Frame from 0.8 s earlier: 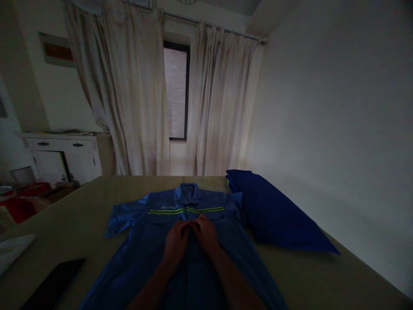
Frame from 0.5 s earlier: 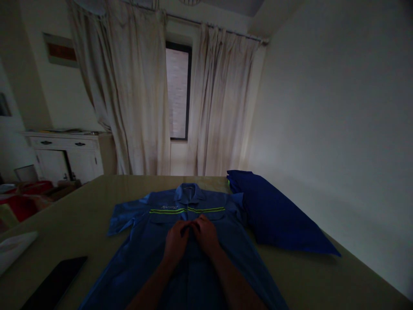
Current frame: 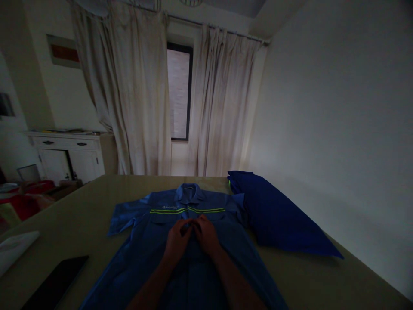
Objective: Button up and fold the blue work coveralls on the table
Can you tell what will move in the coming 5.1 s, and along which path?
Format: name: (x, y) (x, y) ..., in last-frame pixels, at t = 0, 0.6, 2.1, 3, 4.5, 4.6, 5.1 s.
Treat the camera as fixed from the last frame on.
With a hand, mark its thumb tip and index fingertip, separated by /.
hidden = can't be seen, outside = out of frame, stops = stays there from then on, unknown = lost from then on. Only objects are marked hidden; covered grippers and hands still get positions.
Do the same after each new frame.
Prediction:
left hand: (191, 226)/(193, 220) (188, 225)/(190, 223) (185, 224)/(187, 219) (185, 222)/(187, 226) (184, 219)/(182, 219) (184, 219)/(182, 219) (187, 218)/(184, 220)

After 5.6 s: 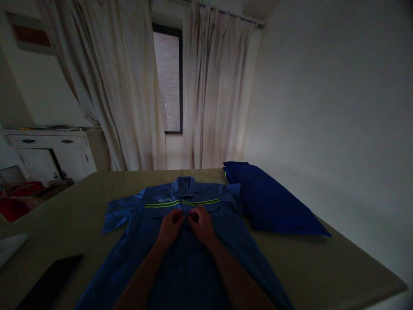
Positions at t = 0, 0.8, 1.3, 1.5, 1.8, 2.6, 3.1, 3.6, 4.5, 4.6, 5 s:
left hand: (185, 215)/(184, 212) (184, 215)/(184, 216) (185, 217)/(185, 217) (185, 216)/(184, 215) (185, 219)/(186, 217) (183, 219)/(185, 219) (181, 220)/(184, 216) (180, 220)/(184, 215) (182, 220)/(184, 221) stops

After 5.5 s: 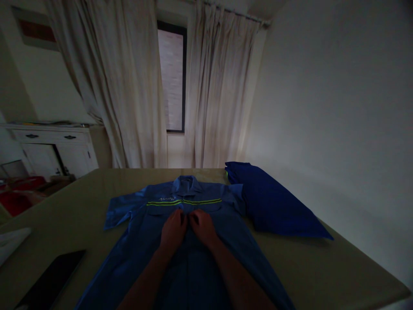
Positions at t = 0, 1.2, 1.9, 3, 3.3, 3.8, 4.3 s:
left hand: (183, 215)/(184, 215) (181, 217)/(185, 217) (189, 217)/(189, 223) (197, 240)/(192, 245) (200, 235)/(195, 242) (203, 232)/(194, 241) (207, 247)/(205, 243)
right hand: (190, 216)/(188, 217) (195, 225)/(192, 227) (191, 225)/(189, 228) (199, 271)/(194, 265) (200, 259)/(196, 262) (202, 254)/(201, 256) (201, 252)/(206, 256)

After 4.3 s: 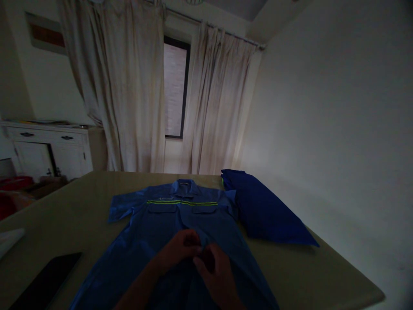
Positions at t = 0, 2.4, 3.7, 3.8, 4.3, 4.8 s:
right hand: (197, 256)/(202, 260) (200, 260)/(197, 266) (203, 259)/(204, 263) (203, 264)/(205, 261) (204, 261)/(203, 258) (206, 251)/(204, 249)

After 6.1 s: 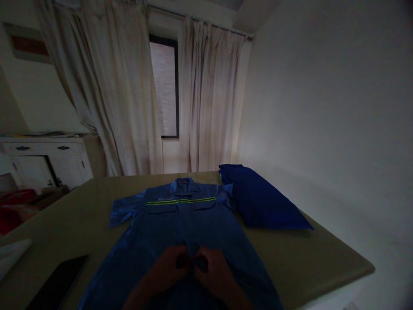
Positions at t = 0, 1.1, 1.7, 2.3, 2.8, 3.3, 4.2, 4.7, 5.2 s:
right hand: (197, 269)/(194, 263) (196, 266)/(193, 266) (197, 259)/(194, 266) (197, 267)/(192, 266) (196, 269)/(192, 267) (195, 269)/(192, 266) (195, 258)/(192, 261) (193, 258)/(192, 261) (182, 246)/(186, 244)

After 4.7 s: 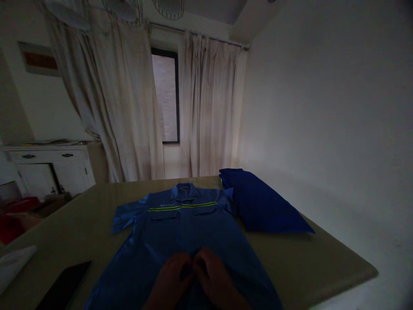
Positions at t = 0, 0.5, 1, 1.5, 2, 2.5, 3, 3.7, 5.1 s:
left hand: (191, 270)/(191, 271) (189, 274)/(195, 274) (184, 266)/(184, 250) (189, 234)/(190, 226) (186, 233)/(189, 236) (187, 231)/(190, 234) (188, 231)/(190, 231) (184, 237)/(189, 230) (184, 228)/(188, 224)
right hand: (195, 262)/(194, 265) (184, 250)/(188, 248) (198, 239)/(198, 246) (195, 232)/(193, 230) (194, 227)/(195, 230) (192, 233)/(189, 232) (191, 232)/(190, 233) (191, 230)/(189, 234) (194, 222)/(192, 219)

